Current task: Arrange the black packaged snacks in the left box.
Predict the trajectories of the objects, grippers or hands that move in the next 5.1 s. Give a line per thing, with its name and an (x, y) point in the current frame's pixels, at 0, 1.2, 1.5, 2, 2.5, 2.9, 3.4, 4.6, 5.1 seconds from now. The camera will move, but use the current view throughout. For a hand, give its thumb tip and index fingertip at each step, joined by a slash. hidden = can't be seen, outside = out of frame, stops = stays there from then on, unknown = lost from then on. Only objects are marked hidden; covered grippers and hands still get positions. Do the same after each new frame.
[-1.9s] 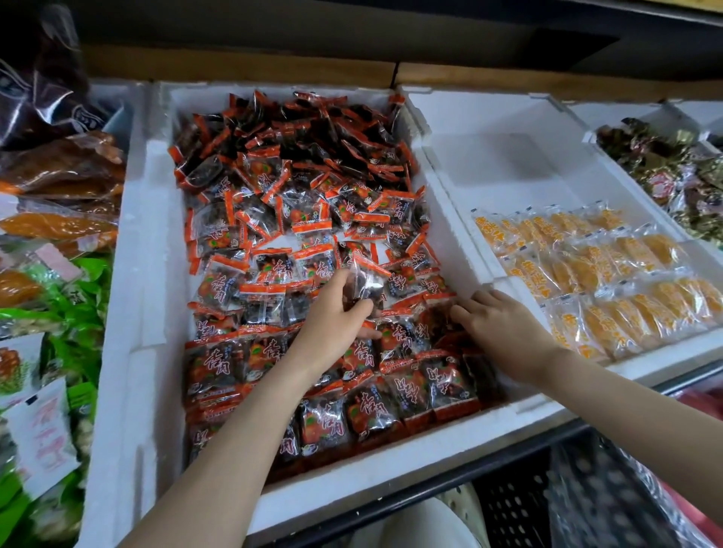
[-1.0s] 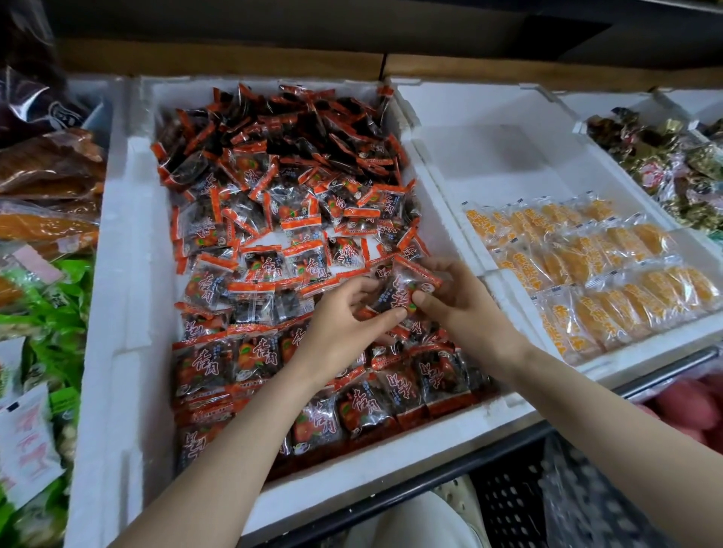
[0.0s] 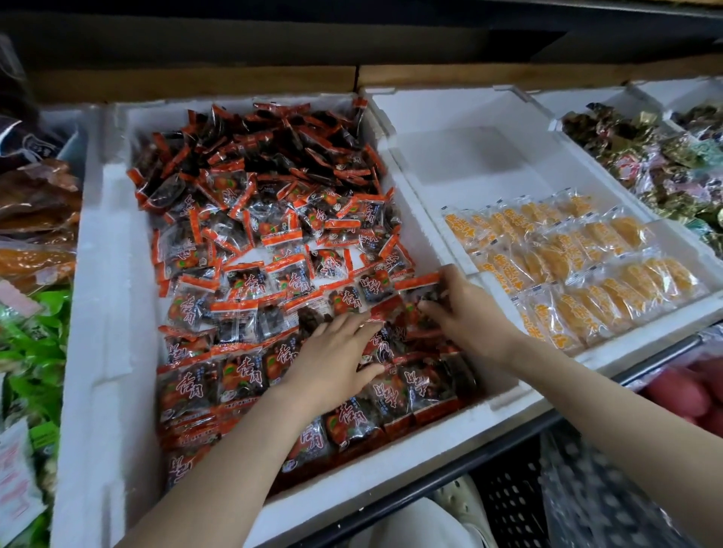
small bunch of black snack packets: (294, 279) (294, 269) (291, 264) (246, 256) (230, 243) (233, 240) (209, 236) (251, 248) (206, 235)
black snack packet with orange edges: (330, 266) (326, 258) (325, 242) (304, 218) (257, 254) (262, 266) (245, 265) (245, 265) hidden
left hand: (389, 360)/(385, 308) (305, 290)/(286, 252) (302, 268)/(285, 252) (252, 247)/(248, 239) (262, 228)/(253, 236) (263, 228)/(255, 237) (216, 209)/(194, 215) (276, 219)/(264, 233) (226, 215)/(182, 221)
right hand: (419, 300)/(431, 285) (324, 274)/(316, 234) (317, 255)/(322, 227) (312, 210)/(316, 220) (285, 249)/(275, 254) (296, 261)/(292, 268) (290, 244)/(310, 223) (272, 226)/(275, 231) (281, 276)/(298, 264)

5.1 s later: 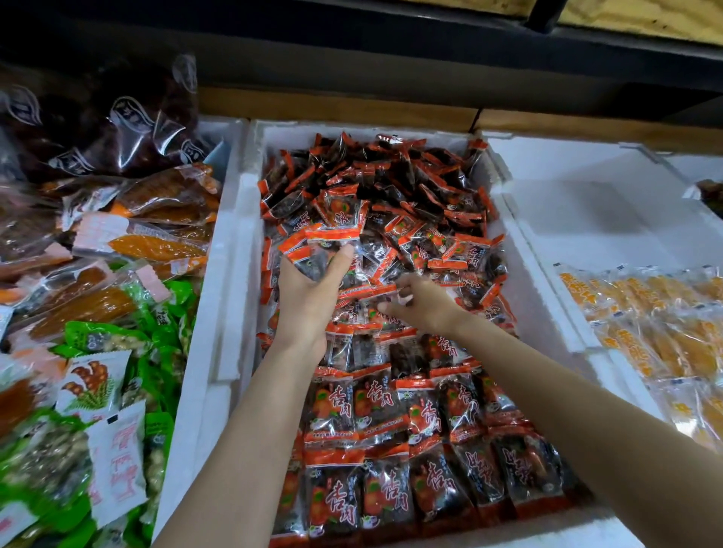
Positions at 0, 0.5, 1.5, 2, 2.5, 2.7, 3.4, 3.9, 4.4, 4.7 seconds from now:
small bunch of black snack packets: (323, 253) (357, 273) (465, 358) (477, 367) (481, 362) (445, 349) (474, 422) (407, 416) (395, 429) (428, 444)
black snack packet with orange edges: hidden (423, 266) (521, 380) (533, 384) hidden hidden hidden hidden hidden hidden
black snack packet with orange edges: hidden hidden hidden hidden (544, 366) (535, 385) (534, 409) hidden hidden hidden
black snack packet with orange edges: hidden hidden hidden hidden hidden hidden (492, 382) (509, 430) (474, 461) (477, 456)
left hand: (352, 239)/(300, 235) (389, 266)/(355, 257) (517, 351)/(432, 312) (513, 358)/(436, 326) (519, 374)/(503, 360) (488, 351)/(419, 319) (505, 421)/(489, 383) (431, 397)/(364, 354) (415, 428)/(390, 390) (447, 455)/(443, 407)
right hand: (377, 305)/(392, 295) (429, 260)/(440, 253) (573, 402)/(538, 382) (565, 406)/(536, 366) (557, 362)/(553, 346) (556, 375)/(547, 370) (528, 386)/(502, 376) (523, 399)/(533, 426) (477, 428)/(460, 431) (481, 428)/(456, 425)

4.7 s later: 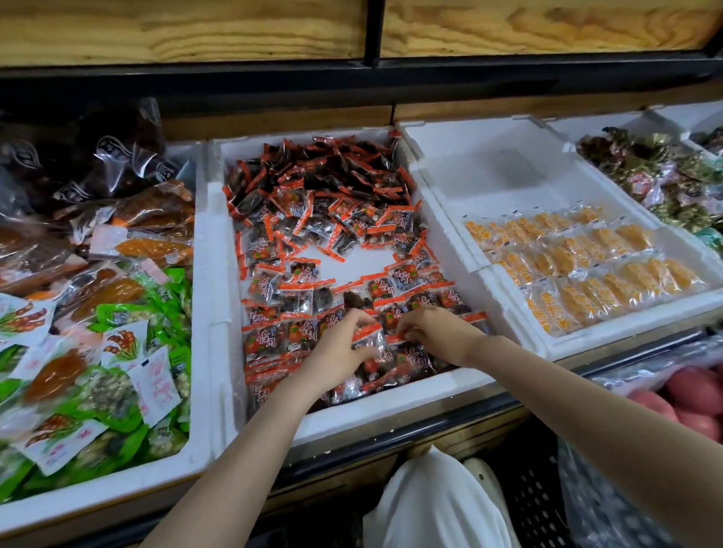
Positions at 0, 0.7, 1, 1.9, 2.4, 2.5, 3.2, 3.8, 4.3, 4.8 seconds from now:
small bunch of black snack packets: (369, 342) (367, 327) hidden hidden hidden hidden hidden hidden hidden hidden
black snack packet with orange edges: (409, 350) (394, 317) hidden hidden hidden hidden hidden hidden hidden hidden
small stack of black snack packets: hidden (262, 282) (261, 263) (266, 246) (252, 237) (243, 238) (233, 239) (270, 243) (261, 241) (281, 243)
black snack packet with orange edges: hidden hidden hidden hidden hidden hidden (298, 251) (313, 242) (311, 247) (348, 271)
left hand: (382, 345)/(378, 319) (362, 317)/(360, 282) (282, 284)/(270, 250) (268, 234)/(276, 236) (275, 234)/(266, 223) (260, 230)/(252, 225) (248, 227)/(231, 218) (292, 235)/(261, 225) (295, 233)/(267, 230) (315, 248)/(288, 231)
right hand: (410, 332)/(395, 335) (393, 306)/(377, 290) (320, 276)/(326, 250) (315, 228)/(312, 229) (287, 225)/(282, 209) (292, 242)/(294, 235) (294, 235)/(299, 239) (296, 234)/(298, 230) (314, 239)/(321, 230) (335, 260)/(346, 266)

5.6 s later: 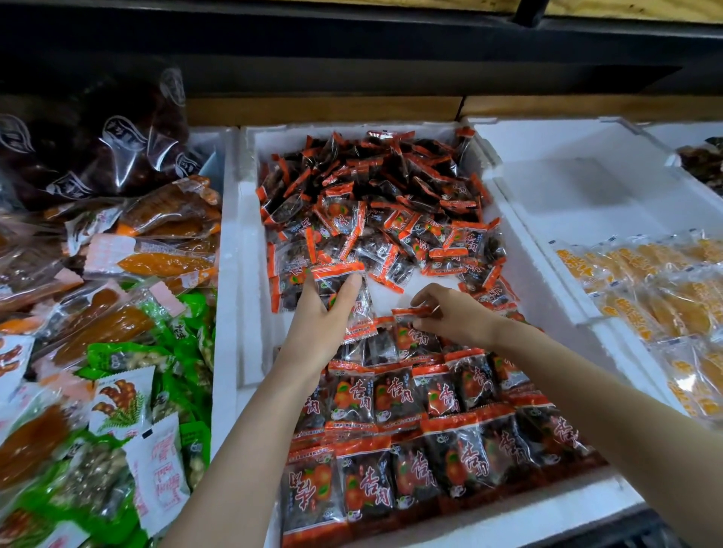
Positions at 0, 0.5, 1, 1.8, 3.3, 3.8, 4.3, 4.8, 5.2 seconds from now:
small stack of black snack packets: (342, 296) (352, 306) (355, 319) (365, 313) hidden hidden hidden hidden hidden
black snack packet with orange edges: hidden hidden hidden (473, 281) (438, 282) (452, 260) (398, 271) (375, 264) (334, 261)
black snack packet with orange edges: hidden hidden hidden hidden (342, 213) (342, 216) (378, 261) (346, 249) (298, 244)
black snack packet with orange edges: hidden hidden hidden hidden hidden hidden hidden (413, 245) (386, 282)
left hand: (356, 266)/(337, 247) (369, 273)/(372, 278) (349, 259)/(352, 262) (378, 287)/(369, 263) (376, 275)/(377, 234) (372, 238)/(361, 226) (414, 266)/(380, 251) (387, 252)/(347, 242) (354, 247)/(313, 236)
right hand: (411, 324)/(413, 305) (385, 295)/(387, 308) (374, 301)/(381, 256) (465, 275)/(480, 275) (428, 278)/(434, 280) (444, 257)/(444, 261) (407, 272)/(418, 264) (415, 259)/(426, 220) (357, 307)/(386, 267)

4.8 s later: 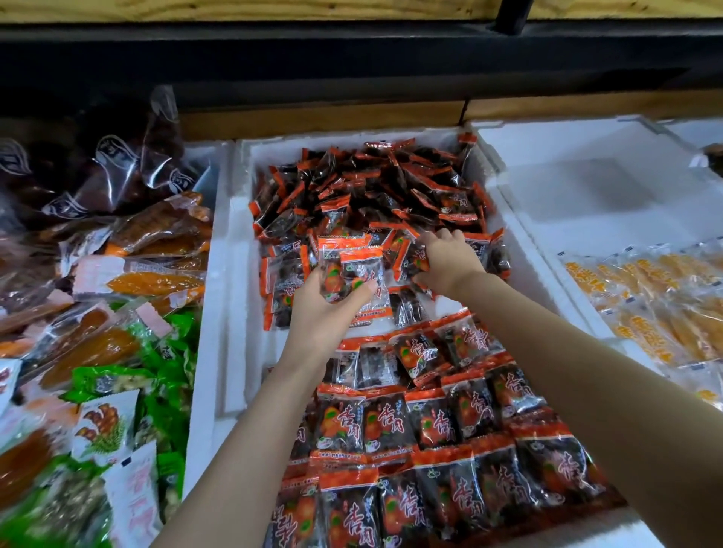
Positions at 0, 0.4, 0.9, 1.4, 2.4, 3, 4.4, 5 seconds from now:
black snack packet with orange edges: (365, 282) (317, 283) (306, 290) (283, 285) (297, 294) (285, 321) (273, 341) (273, 341)
black snack packet with orange edges: (334, 268) (278, 267) (269, 278) (244, 271) (256, 286) (213, 269) (232, 286) (243, 290)
black snack packet with orange edges: (411, 258) (375, 302) (371, 363) stops
left hand: (375, 272)/(337, 259) (333, 272)/(299, 255) (313, 285)/(298, 273) (289, 281)/(276, 271) (277, 286)/(282, 280) (220, 270)/(225, 266) (243, 269)/(222, 256) (253, 275)/(228, 262)
right hand: (413, 273)/(425, 231) (345, 329)/(378, 285) (367, 328)/(376, 325) (288, 387)/(294, 358) (301, 287)/(313, 302) (296, 310)/(313, 326) (324, 293)/(330, 288) (317, 266)/(324, 261)

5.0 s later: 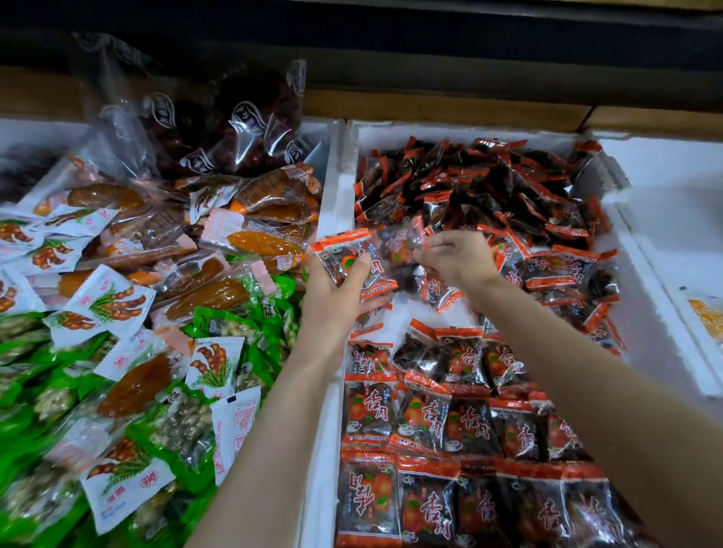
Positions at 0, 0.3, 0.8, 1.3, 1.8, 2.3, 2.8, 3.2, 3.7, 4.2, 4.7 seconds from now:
black snack packet with orange edges: (352, 264) (367, 274) (363, 265) (333, 251) (338, 254) (338, 253) (342, 255) (346, 255) (349, 260) (364, 264) (366, 266)
black snack packet with orange edges: (401, 243) (446, 196) (424, 255) (367, 247) (370, 252) (370, 252) (374, 255) (378, 255) (383, 259) (397, 266) (403, 269)
black snack packet with orange edges: (438, 287) (438, 287) (435, 284) (432, 281) (412, 278) (413, 324) (410, 321) (413, 317) (417, 311) stops
black snack packet with orange edges: hidden hidden hidden hidden hidden hidden (433, 269) (433, 269) (427, 267) (457, 302) (466, 284)
left hand: (369, 251)/(341, 235) (377, 263)/(367, 253) (403, 274)/(382, 253) (385, 259)/(345, 234) (388, 261)/(345, 239) (397, 257)/(335, 228) (400, 261)/(339, 230) (392, 267)/(358, 242) (398, 269)/(365, 243) (410, 276)/(383, 251) (414, 279)/(384, 252)
right hand: (415, 255)/(421, 251) (450, 223)/(453, 223) (408, 290)/(423, 267) (427, 295)/(441, 299) (414, 282)/(431, 303) (409, 317)/(418, 278) (413, 322)/(400, 285) (419, 318)/(395, 289) (424, 279)/(434, 237) (458, 295)/(458, 276) (468, 270)/(464, 269)

